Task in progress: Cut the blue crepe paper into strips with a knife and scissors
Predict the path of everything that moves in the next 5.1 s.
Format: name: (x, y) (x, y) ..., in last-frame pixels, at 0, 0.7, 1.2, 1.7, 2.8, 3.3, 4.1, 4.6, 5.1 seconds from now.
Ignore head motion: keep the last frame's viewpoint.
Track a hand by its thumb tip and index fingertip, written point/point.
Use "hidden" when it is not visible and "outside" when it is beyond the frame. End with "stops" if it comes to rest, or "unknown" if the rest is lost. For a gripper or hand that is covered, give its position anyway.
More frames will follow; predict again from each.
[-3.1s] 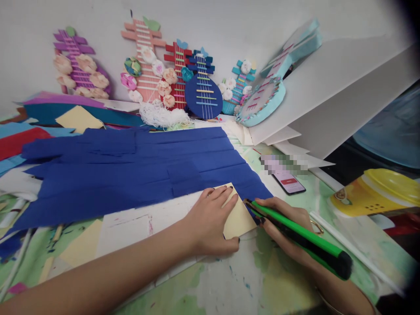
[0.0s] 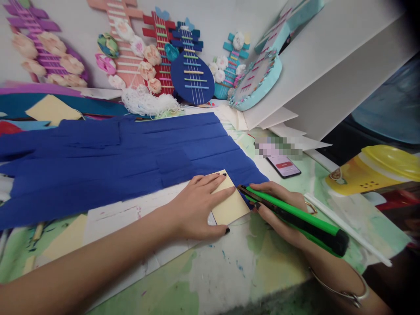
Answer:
green utility knife: (293, 217) (288, 223) (288, 226) (291, 227) (297, 232) (299, 235) (305, 240) (313, 244) (317, 248)
right hand: (260, 204)/(252, 190) (260, 208)/(250, 193) (260, 209)/(251, 195) (262, 210)/(253, 197) (265, 213)/(255, 200) (265, 215)/(256, 201) (270, 216)/(259, 204) (273, 219)/(262, 206) (276, 222)/(265, 207)

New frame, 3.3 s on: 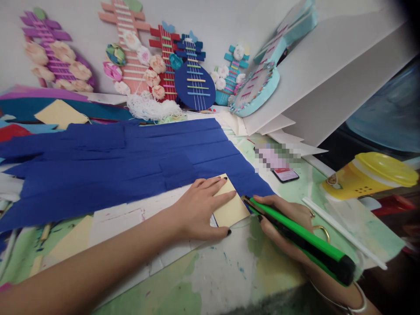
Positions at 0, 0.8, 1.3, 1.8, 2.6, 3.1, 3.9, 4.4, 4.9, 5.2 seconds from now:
green utility knife: (297, 236) (303, 241) (310, 245) (314, 249) (318, 253) (322, 255) (270, 154) (232, 160) stops
left hand: (226, 231)/(237, 193) (226, 232)/(237, 193) (225, 231)/(237, 193) (225, 231)/(237, 193) (224, 231)/(236, 193) (226, 231)/(237, 193) (231, 231)/(237, 192) (235, 228)/(236, 190) stops
right hand: (265, 217)/(256, 204) (270, 219)/(259, 207) (273, 221)/(262, 209) (275, 224)/(265, 210) (280, 230)/(268, 215) (280, 233)/(268, 219) (247, 157)/(241, 145) (220, 164)/(221, 162) (218, 166)/(219, 165) (218, 167)/(219, 165)

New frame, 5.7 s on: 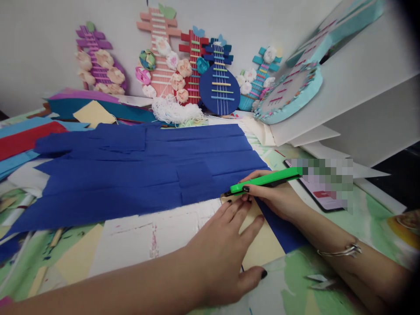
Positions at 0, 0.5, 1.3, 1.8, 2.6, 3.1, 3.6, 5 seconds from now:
green utility knife: (264, 180) (264, 179) (264, 180) (266, 180) (270, 179) (272, 178) (274, 178) (279, 175)
right hand: (243, 187)/(243, 184) (244, 185)/(245, 183) (245, 187)/(246, 183) (248, 186)/(248, 182) (251, 185)/(252, 181) (253, 185)/(253, 181) (256, 184)/(256, 180) (260, 182)/(259, 179)

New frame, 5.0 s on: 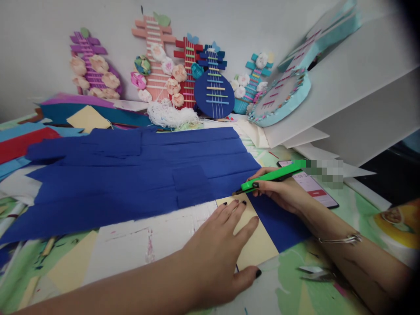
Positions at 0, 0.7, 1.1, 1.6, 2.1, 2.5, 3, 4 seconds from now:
green utility knife: (272, 177) (273, 176) (274, 175) (277, 175) (278, 175) (279, 174) stops
right hand: (253, 184)/(253, 181) (256, 183)/(256, 180) (257, 183)/(258, 180) (260, 182)/(261, 179) (261, 182)/(262, 178) (261, 182)/(262, 178) (264, 181)/(265, 178) (265, 178)/(266, 177)

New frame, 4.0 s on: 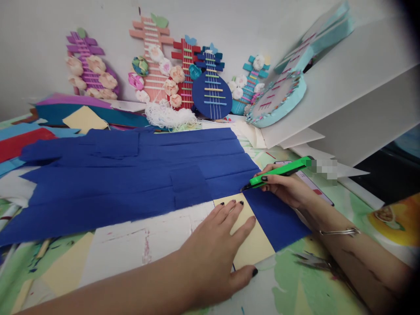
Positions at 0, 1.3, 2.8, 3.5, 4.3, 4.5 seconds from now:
green utility knife: (278, 173) (276, 174) (263, 185) (285, 186) (298, 185) (298, 185)
pale yellow card template: (249, 238) hidden hidden (164, 257) stops
right hand: (262, 178)/(263, 177) (259, 181)/(260, 178) (267, 180)/(246, 173) (280, 179)/(264, 177) (292, 254)/(279, 232) (286, 244)/(279, 239)

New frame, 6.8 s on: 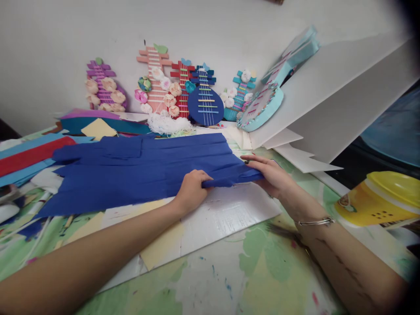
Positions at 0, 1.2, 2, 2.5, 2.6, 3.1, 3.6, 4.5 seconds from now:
gold-handled scissors: (297, 236) (297, 236) (297, 236) (297, 236) (297, 236) (299, 239) (314, 284) (267, 293)
left hand: (207, 186)/(216, 185) (202, 189)/(216, 171) (183, 223)/(191, 210) (173, 230)/(190, 229) (173, 232)/(197, 224) (200, 239)/(211, 231) (218, 234)/(219, 241) (226, 228)/(228, 230)
right hand: (246, 164)/(241, 158) (246, 177)/(238, 164) (237, 191)/(230, 174) (263, 198)/(253, 186) (285, 211)/(275, 205) (310, 255)/(295, 234) (316, 302)/(299, 254) (259, 279)/(253, 295)

